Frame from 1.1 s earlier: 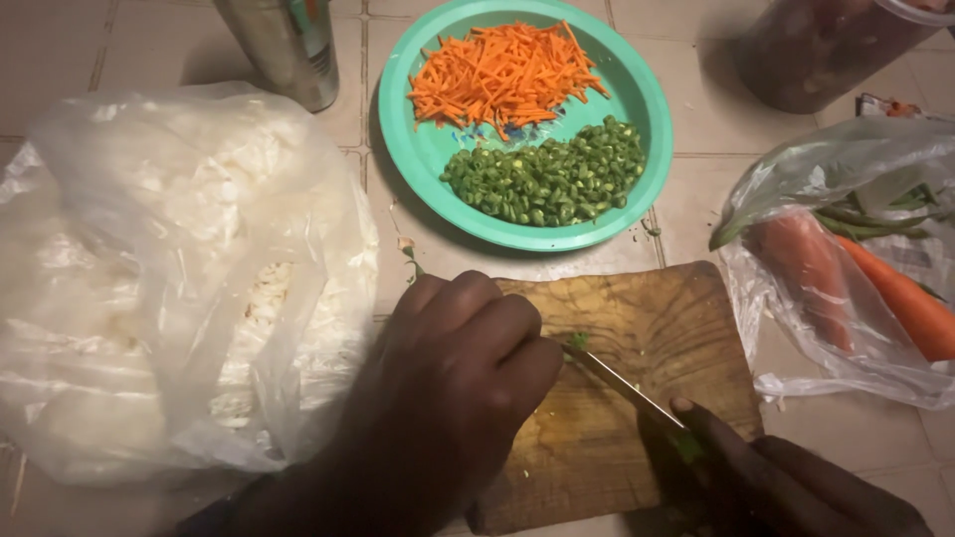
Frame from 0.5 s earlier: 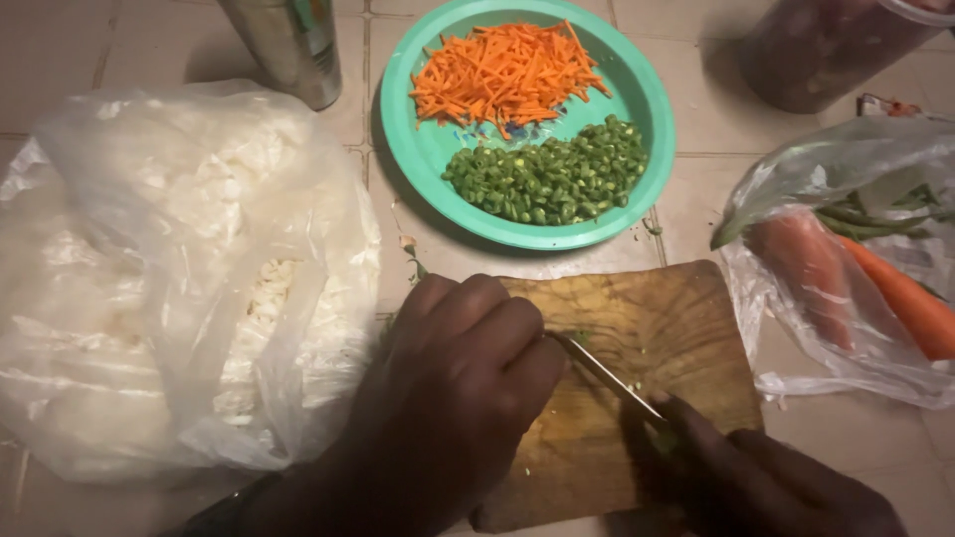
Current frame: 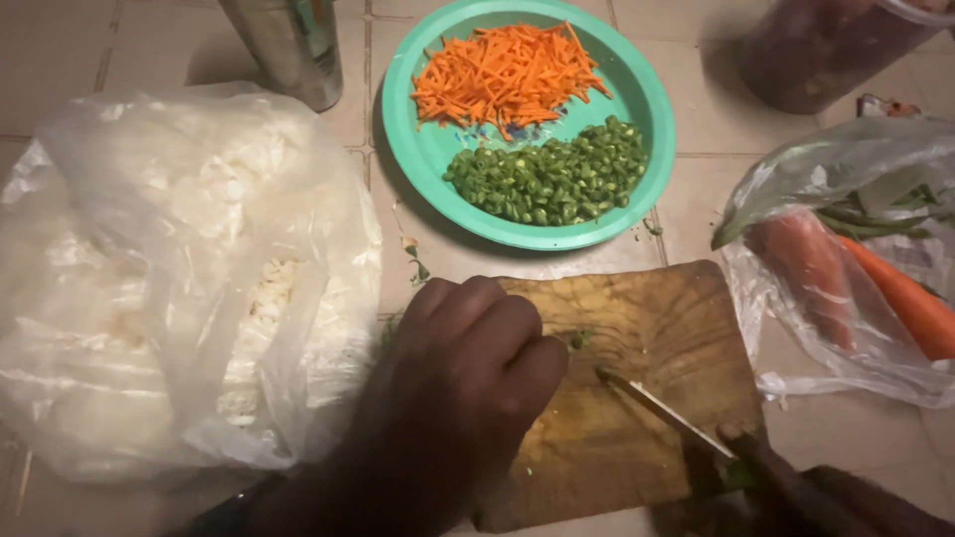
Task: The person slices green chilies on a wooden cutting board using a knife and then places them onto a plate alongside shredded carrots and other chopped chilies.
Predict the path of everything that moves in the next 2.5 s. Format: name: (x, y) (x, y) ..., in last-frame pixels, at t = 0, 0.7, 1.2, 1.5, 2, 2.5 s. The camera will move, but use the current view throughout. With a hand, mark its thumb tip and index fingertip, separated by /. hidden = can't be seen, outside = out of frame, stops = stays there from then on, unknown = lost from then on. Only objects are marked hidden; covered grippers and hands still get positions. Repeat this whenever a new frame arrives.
green-handled knife: (688, 427) (625, 385) (691, 423) (648, 406) (616, 384) (696, 423)
right hand: (745, 494)/(727, 426) (709, 469)/(687, 399) (751, 495)/(732, 415) (725, 499)/(704, 424) (675, 469)/(664, 403) (753, 496)/(737, 434)

